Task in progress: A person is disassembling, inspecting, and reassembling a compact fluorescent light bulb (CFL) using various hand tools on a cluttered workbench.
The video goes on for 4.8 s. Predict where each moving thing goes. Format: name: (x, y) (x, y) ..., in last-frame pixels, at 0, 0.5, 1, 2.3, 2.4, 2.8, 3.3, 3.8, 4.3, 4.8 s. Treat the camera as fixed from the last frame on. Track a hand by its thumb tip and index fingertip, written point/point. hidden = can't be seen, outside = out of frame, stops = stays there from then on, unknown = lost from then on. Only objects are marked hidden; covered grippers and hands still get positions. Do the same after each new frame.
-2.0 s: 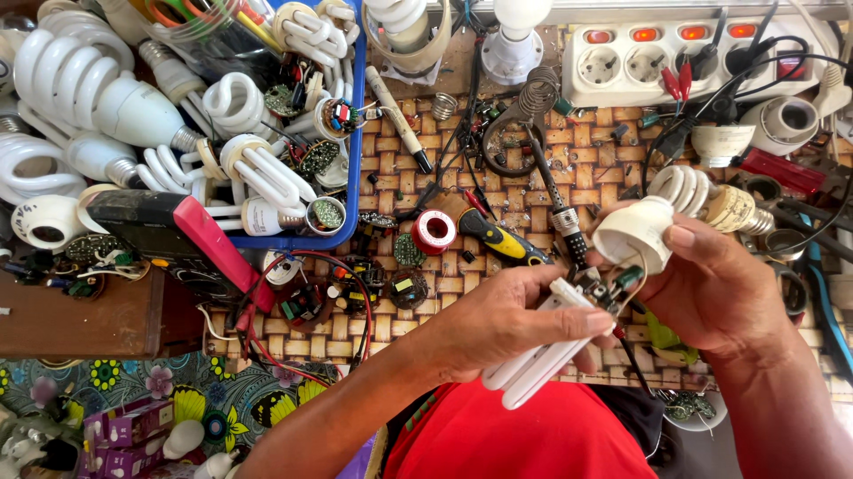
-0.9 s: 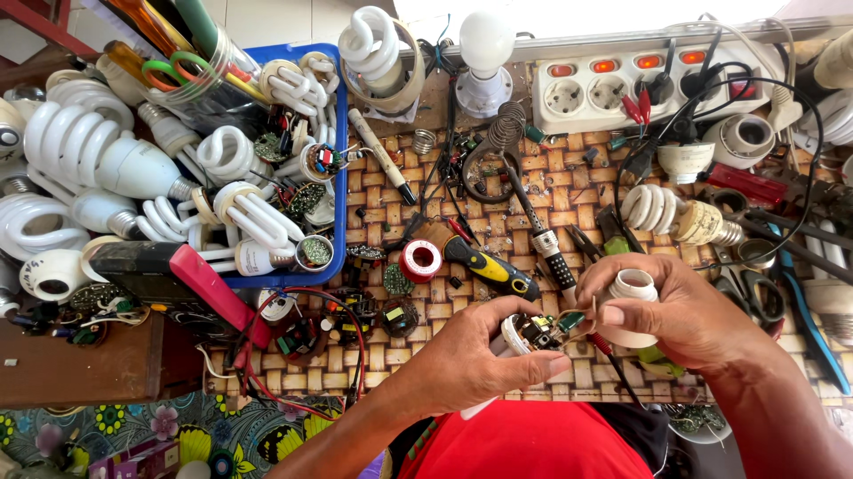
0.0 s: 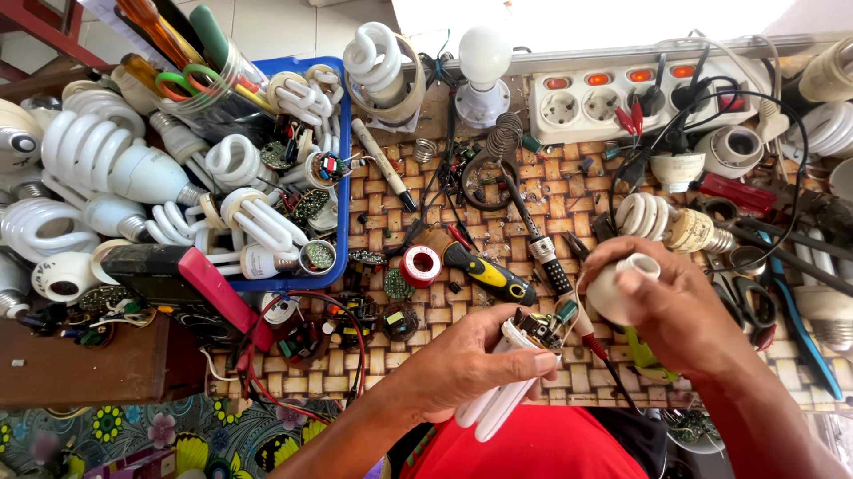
white U-tube CFL bulb with circuit board: (509, 375) (543, 380) (558, 360) (543, 357) (543, 356) (538, 326) (526, 322) (528, 320) (533, 332) (527, 333)
cream plastic bulb base housing: (622, 289) (609, 252) (605, 261) (583, 285) (582, 285) (570, 293) (565, 297) (561, 295) (562, 302) (559, 308)
left hand: (548, 359)/(541, 346) (575, 341)/(589, 346) (588, 311)/(611, 324) (587, 345)/(586, 319) (589, 346)/(586, 322) (586, 347)/(566, 298) (578, 341)/(541, 279) (571, 326)/(530, 270) (582, 349)/(549, 271) (582, 350)/(551, 292)
right hand: (620, 279)/(596, 264) (647, 234)/(609, 221) (639, 241)/(584, 236) (602, 275)/(566, 254) (601, 275)/(565, 255) (584, 290)/(556, 261) (577, 297)/(556, 264) (572, 297)/(558, 265) (581, 313)/(558, 270) (573, 327)/(556, 278)

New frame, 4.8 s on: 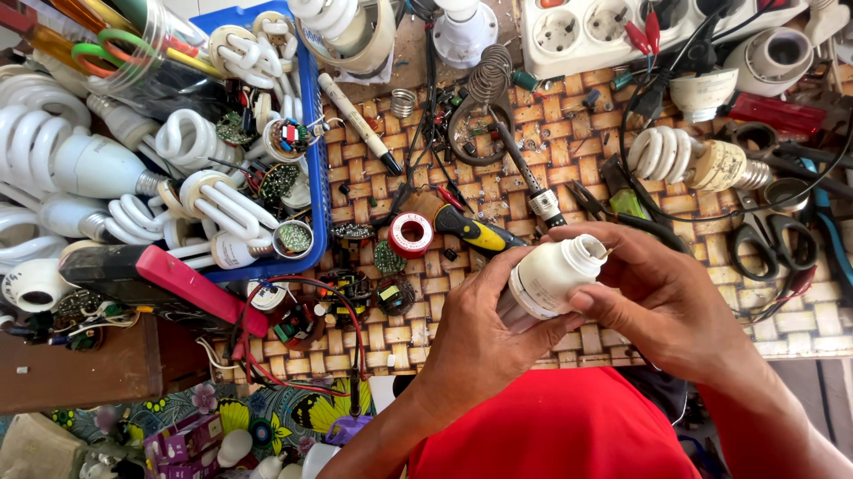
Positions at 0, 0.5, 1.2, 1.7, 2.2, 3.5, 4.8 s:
white U-tube CFL bulb with circuit board: (520, 306) (516, 303) (518, 309) (520, 305) (532, 294) (532, 275) (525, 344)
cream plastic bulb base housing: (556, 274) (551, 294) (563, 306) (561, 290) (571, 264) (565, 247) (555, 265)
left hand: (582, 323)/(547, 256) (550, 322)/(543, 253) (574, 323)/(553, 258) (581, 318)/(537, 243) (591, 298)/(529, 231) (585, 281)/(517, 212) (544, 312)/(569, 260)
right hand: (572, 295)/(553, 239) (551, 341)/(556, 264) (572, 354)/(570, 268) (581, 324)/(567, 249) (589, 289)/(566, 228) (579, 264)/(560, 217) (568, 319)/(552, 248)

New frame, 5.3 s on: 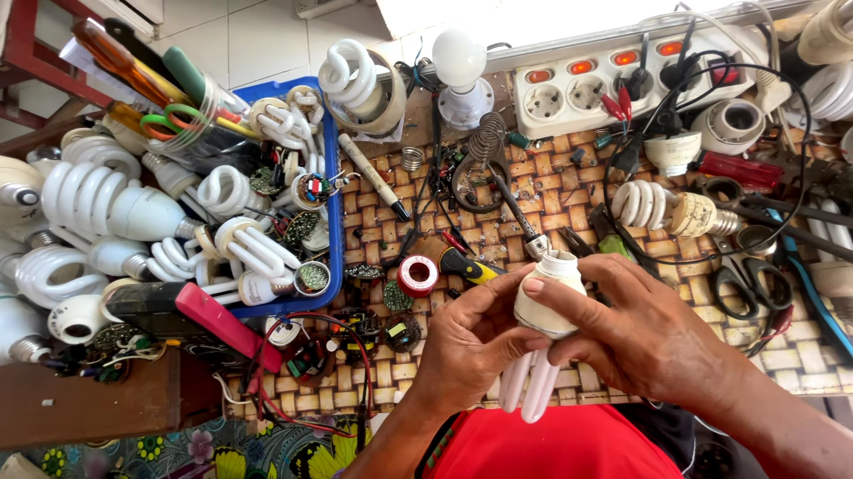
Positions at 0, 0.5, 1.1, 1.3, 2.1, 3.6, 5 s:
white U-tube CFL bulb with circuit board: (532, 371) (525, 353) (538, 363) (539, 363) (605, 337) (520, 301) (485, 343)
cream plastic bulb base housing: (549, 297) (537, 280) (548, 286) (549, 288) (617, 263) (441, 266) (455, 280)
lime green utility knife: (617, 253) (617, 253) (617, 253) (617, 253) hidden (631, 303) (605, 263)
left hand: (545, 342)/(537, 270) (511, 306)/(530, 262) (549, 327)/(531, 257) (548, 327)/(532, 262) (618, 274)/(622, 244) (461, 292)/(451, 252) (446, 270)/(467, 260)
right hand: (551, 353)/(539, 283) (560, 327)/(534, 267) (575, 331)/(535, 283) (571, 329)/(534, 283) (632, 308)/(637, 243) (628, 277)/(625, 256) (610, 282)/(603, 247)

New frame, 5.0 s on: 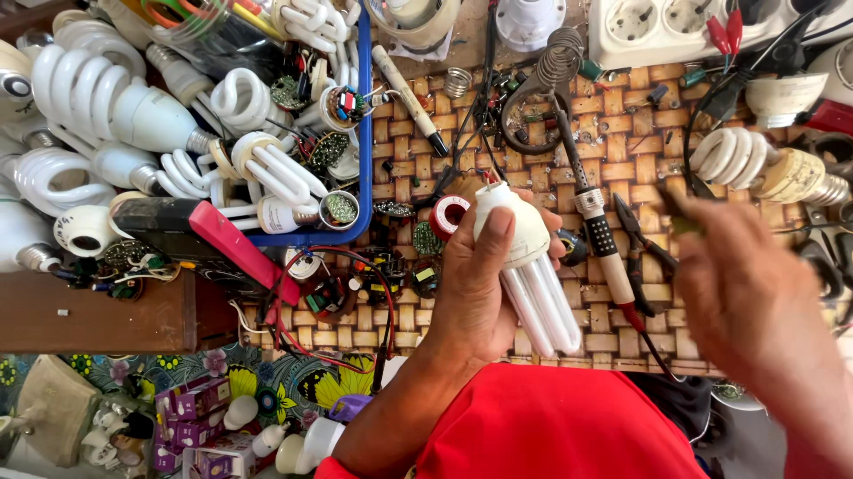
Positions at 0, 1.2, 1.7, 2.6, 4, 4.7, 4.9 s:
white U-tube CFL bulb with circuit board: (538, 301) (542, 281) (546, 284) (562, 282) (548, 201) (528, 198) (523, 196)
cream plastic bulb base housing: (510, 226) (503, 258) (511, 257) (482, 241) (522, 294) stops
lime green utility knife: (688, 224) (567, 282) (563, 297) (611, 315) (612, 303) (596, 295) (598, 300)
left hand: (505, 214)/(523, 205) (565, 319)/(507, 231) (550, 332)/(520, 232) (502, 297)/(486, 215) (506, 249)/(539, 226) (498, 254)/(525, 221) (486, 250)/(511, 204)
right hand: (687, 246)/(683, 205) (575, 300)/(555, 237) (576, 317)/(562, 246) (553, 331)/(554, 230) (564, 320)/(563, 257) (547, 306)/(554, 257) (551, 316)/(554, 253)

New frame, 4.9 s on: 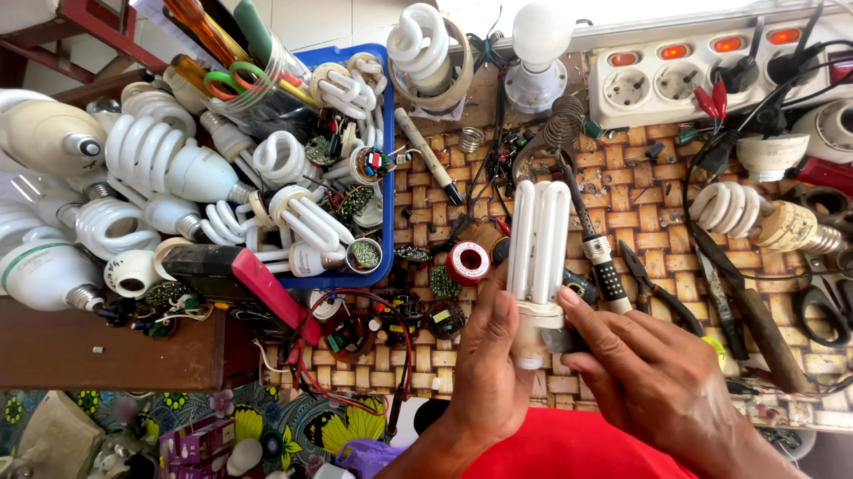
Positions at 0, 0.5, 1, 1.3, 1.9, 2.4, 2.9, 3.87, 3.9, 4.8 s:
cream plastic bulb base housing: (534, 335) (531, 333) (532, 341) (542, 337) (533, 323) (546, 342) (545, 333) (551, 328) (551, 329) (539, 328)
lime green utility knife: (613, 345) (613, 339) (605, 338) (626, 365) (631, 336) (591, 346) (589, 330) (586, 328) (585, 329) (580, 317)
left hand: (506, 296)/(528, 253) (508, 310)/(510, 253) (511, 314)/(512, 261) (525, 310)/(534, 260) (515, 285)/(544, 276) (524, 303)/(538, 263) (515, 292)/(533, 256) (526, 291)/(536, 259) (526, 290)/(537, 259) (504, 282)/(533, 265)
right hand: (568, 359)/(569, 300) (560, 350)/(561, 297) (566, 351)/(567, 300) (548, 376)/(572, 314) (637, 362)/(596, 270) (580, 362)/(574, 288) (584, 346)/(574, 282) (570, 341)/(575, 282) (572, 341)/(576, 281) (569, 331)/(569, 281)

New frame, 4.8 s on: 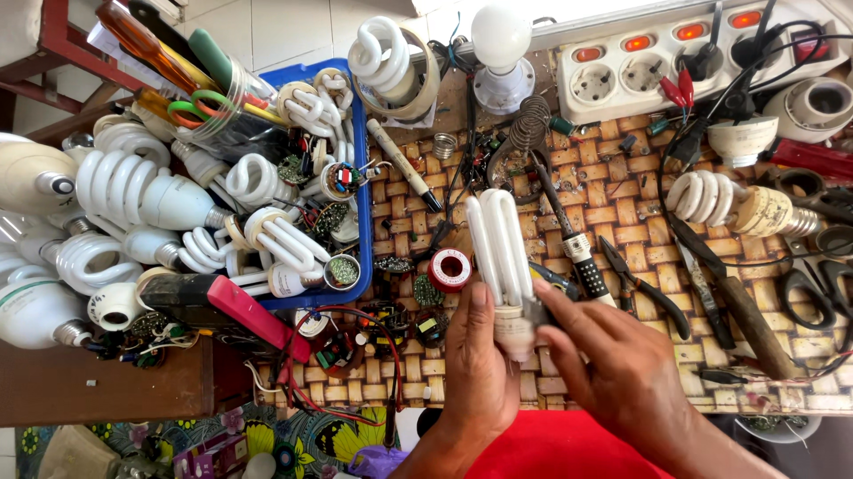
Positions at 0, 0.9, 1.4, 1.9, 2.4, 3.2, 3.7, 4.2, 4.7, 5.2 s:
white U-tube CFL bulb with circuit board: (500, 254) (488, 251) (502, 260) (481, 234) (475, 287) (514, 368) (501, 372) (500, 370) (503, 367) hidden
cream plastic bulb base housing: (516, 331) (510, 329) (519, 339) (523, 312) (555, 329) (552, 340) (527, 329) (528, 331) (528, 327) (531, 323)
lime green utility knife: (553, 319) (563, 336) (553, 326) (771, 222) (815, 297) stops
left hand: (478, 288)/(507, 268) (464, 286)/(521, 275) (483, 304)/(514, 273) (485, 285)/(513, 251) (501, 313)/(537, 283) (581, 424)/(536, 307) (562, 359)/(518, 289) (569, 357)/(521, 299) (564, 349)/(520, 296) (556, 339)/(523, 293)
right hand: (544, 333)/(540, 283) (561, 354)/(552, 290) (547, 342)/(543, 288) (757, 233)/(787, 169) (561, 410)/(570, 301) (557, 370)/(547, 299) (610, 332)/(610, 280) (588, 300)/(599, 269) (583, 305)/(580, 287) (570, 299)/(567, 288)

